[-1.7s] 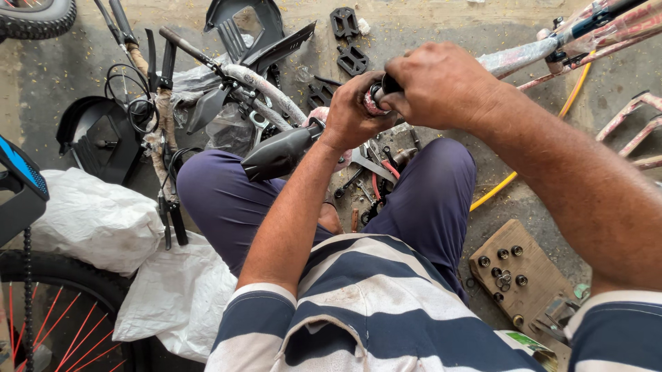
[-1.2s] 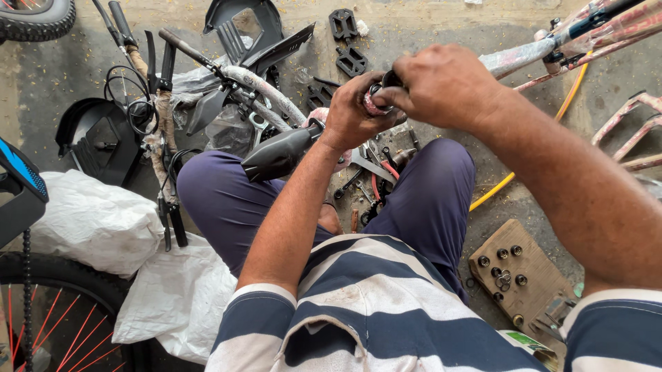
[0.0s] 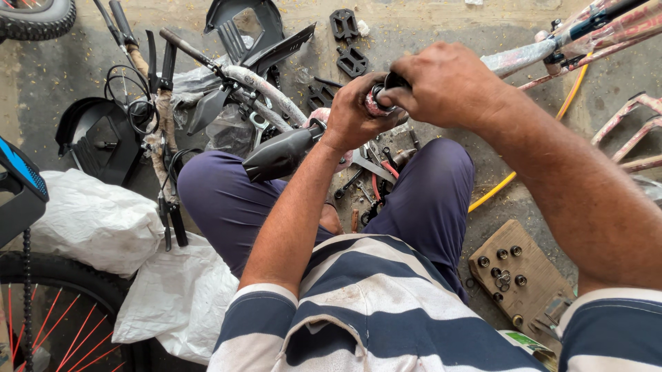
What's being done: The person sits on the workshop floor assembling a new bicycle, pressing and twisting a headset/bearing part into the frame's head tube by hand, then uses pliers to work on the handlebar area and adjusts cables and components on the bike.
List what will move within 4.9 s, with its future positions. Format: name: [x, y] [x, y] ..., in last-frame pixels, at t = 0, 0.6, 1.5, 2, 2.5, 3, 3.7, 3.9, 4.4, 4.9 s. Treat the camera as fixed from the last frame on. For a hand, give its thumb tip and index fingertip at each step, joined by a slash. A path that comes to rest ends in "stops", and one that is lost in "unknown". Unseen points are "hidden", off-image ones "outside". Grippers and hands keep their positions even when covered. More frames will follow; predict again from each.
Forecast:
pink wrapped bicycle frame with fork: [509, 61] [509, 60] [508, 59] [518, 55] [515, 55] [514, 55] [507, 60] [500, 63] [494, 64] [493, 63]
right hand: [390, 101]/[403, 80] [393, 103]/[409, 73] [398, 108]/[381, 79] [389, 111]/[396, 59] [394, 102]/[389, 60] [397, 102]/[389, 64] [390, 113]/[390, 67] [397, 112]/[385, 84] [392, 144]/[364, 49] [388, 155]/[364, 53]

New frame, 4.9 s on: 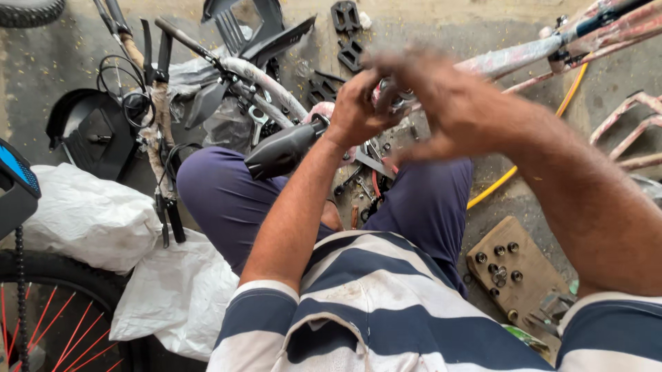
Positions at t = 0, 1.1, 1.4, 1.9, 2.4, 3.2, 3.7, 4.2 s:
pink wrapped bicycle frame with fork: [502, 61] [517, 59] [523, 56] [510, 52] [435, 65] [383, 93] hidden hidden
black threaded headset ring: hidden [402, 77] [423, 112] [450, 156] [472, 192] [525, 291] stops
left hand: [402, 113]/[396, 78] [407, 113]/[393, 71] [397, 110]/[390, 72] [380, 101]/[374, 70] [351, 100]/[340, 63] [294, 95]/[276, 67] unknown
right hand: [395, 153]/[375, 49] [398, 100]/[415, 71] [401, 103]/[380, 73] [371, 80]/[361, 59] [449, 199]/[478, 183] [524, 272]/[550, 288] [516, 277]/[535, 290] [503, 266]/[509, 269]

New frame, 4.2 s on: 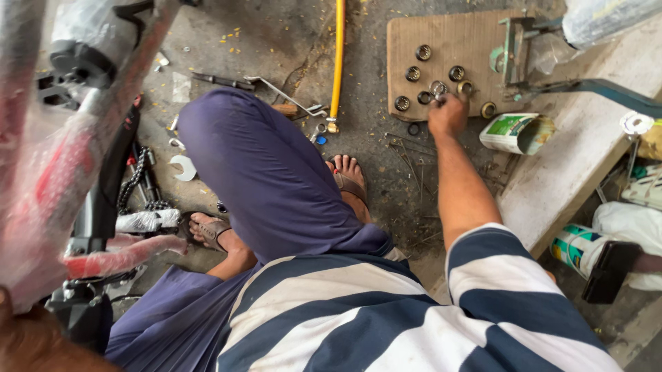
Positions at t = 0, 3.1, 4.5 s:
black threaded headset ring: [465, 89] hidden outside
right hand: [428, 89]/[437, 86] [433, 90]/[435, 80] outside

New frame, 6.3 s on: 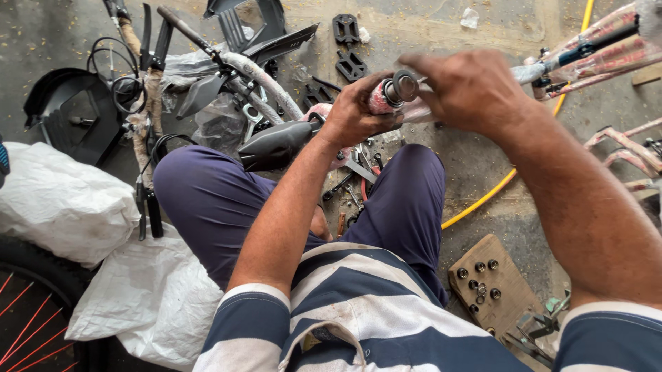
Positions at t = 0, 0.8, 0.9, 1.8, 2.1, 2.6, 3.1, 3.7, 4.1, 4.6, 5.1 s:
pink wrapped bicycle frame with fork: [522, 74] [516, 77] [520, 76] [507, 79] [504, 80] [501, 80] [504, 81] [502, 84] stops
right hand: [410, 97]/[402, 60] [407, 102]/[399, 62] [405, 100]/[404, 59] [401, 104]/[394, 64] [399, 110]/[395, 69] [392, 115]/[401, 76] [384, 114]/[399, 71] [402, 115]/[394, 66] [396, 115]/[407, 85] [386, 111]/[410, 83] [385, 109]/[414, 88]

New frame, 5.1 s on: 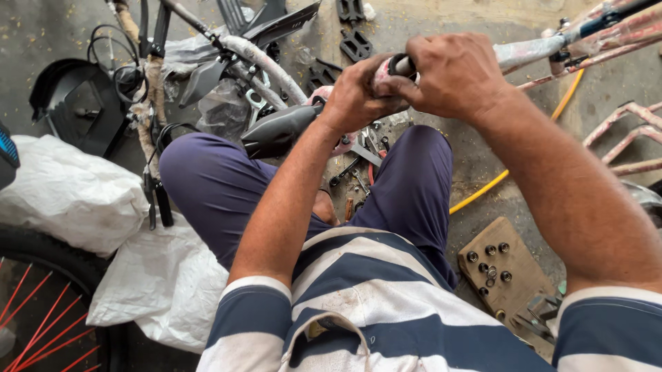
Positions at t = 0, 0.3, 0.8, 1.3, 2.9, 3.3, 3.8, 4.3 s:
pink wrapped bicycle frame with fork: [511, 55] [508, 54] [512, 50] [500, 54] [503, 43] [495, 47] [483, 95] hidden
left hand: [409, 104]/[401, 58] [408, 102]/[399, 57] [408, 102]/[398, 57] [404, 102]/[397, 59] [397, 103]/[390, 62] [393, 104]/[385, 58] [390, 107]/[379, 72] [393, 103]/[374, 65]
right hand: [389, 86]/[419, 62] [391, 80]/[419, 66] [391, 89]/[395, 50] [388, 86]/[417, 63] [381, 89]/[384, 59] [377, 84]/[387, 58] [379, 90]/[391, 86] [386, 69]/[395, 72]

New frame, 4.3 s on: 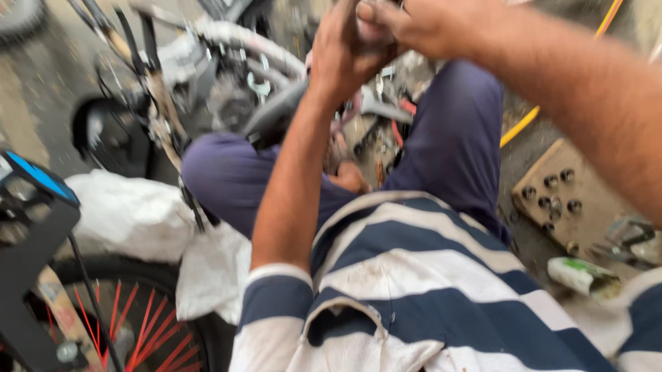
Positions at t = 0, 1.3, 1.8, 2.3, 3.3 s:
left hand: [406, 40]/outside outside outside [435, 8]/outside [415, 4]/outside

